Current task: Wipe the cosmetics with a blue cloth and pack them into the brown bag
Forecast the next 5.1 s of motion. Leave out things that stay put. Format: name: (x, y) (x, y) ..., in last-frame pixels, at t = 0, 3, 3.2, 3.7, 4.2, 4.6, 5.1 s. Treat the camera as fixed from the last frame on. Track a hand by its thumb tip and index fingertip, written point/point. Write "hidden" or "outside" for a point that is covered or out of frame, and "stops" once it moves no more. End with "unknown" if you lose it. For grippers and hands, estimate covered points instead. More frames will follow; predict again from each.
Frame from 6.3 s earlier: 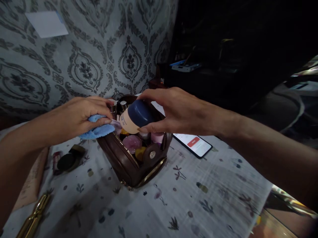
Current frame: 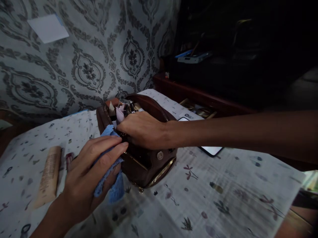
blue cloth: (112, 172) hidden hidden hidden (100, 210) (101, 220) (92, 227)
pink cosmetic bottle: hidden (116, 219) (117, 219) (119, 217) (121, 215) (122, 214) (116, 225)
right hand: (126, 132)/(122, 134) (117, 228)/(111, 204) (119, 224)/(110, 202) (117, 222)/(106, 196) (118, 237)/(106, 216) (123, 230)/(113, 189) outside/(110, 205)

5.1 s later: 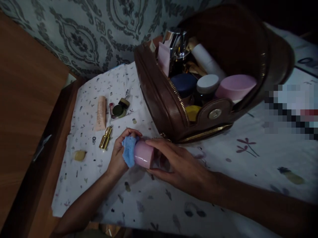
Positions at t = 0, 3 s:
blue cloth: (129, 150) (167, 42)
brown cosmetics bag: (201, 86) (182, 99)
left hand: (136, 132)/(140, 137) (196, 27)/(178, 27)

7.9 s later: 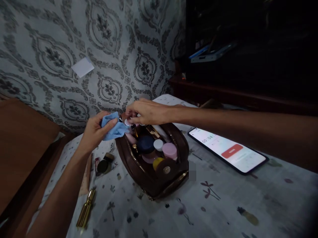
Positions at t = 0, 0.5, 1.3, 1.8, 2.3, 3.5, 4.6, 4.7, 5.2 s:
blue cloth: (114, 126) (119, 128) (121, 127) (122, 127) (102, 157) outside outside outside outside
pink cosmetic bottle: hidden (130, 122) (134, 123) stops
green jar with black lid: (103, 167) (103, 167) (103, 167) (103, 167) (99, 167) (127, 213) (128, 215) (130, 219) (127, 214)
left hand: (119, 119)/(114, 124) (124, 124)/(118, 130) (125, 121)/(123, 127) (125, 120)/(125, 126) (100, 148)/(101, 146) outside/(116, 216) outside/(121, 215) outside/(121, 222) (103, 212)/(113, 214)

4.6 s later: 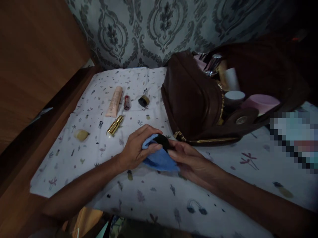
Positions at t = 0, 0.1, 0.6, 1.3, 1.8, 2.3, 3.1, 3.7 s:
blue cloth: (159, 157) (157, 160) (150, 149) (147, 148) (155, 161) (180, 141) (219, 110) (218, 111)
green jar with black lid: (162, 141) (163, 144) (160, 141) (161, 153) (162, 153) (187, 161) (230, 60) (210, 70)
brown cosmetics bag: (221, 96) (221, 96) (221, 96) (221, 96) (221, 96) (221, 96) (233, 103) (230, 104)
left hand: (162, 145)/(164, 137) (161, 148)/(164, 140) (152, 126)/(153, 133) (153, 128)/(152, 133) (168, 171)/(166, 136) unknown
right hand: (165, 151)/(153, 142) (162, 152)/(153, 142) (165, 146)/(157, 141) (167, 156)/(158, 143) (176, 150)/(164, 144) (254, 178)/(184, 144) (238, 66)/(230, 56) (221, 71)/(212, 67)

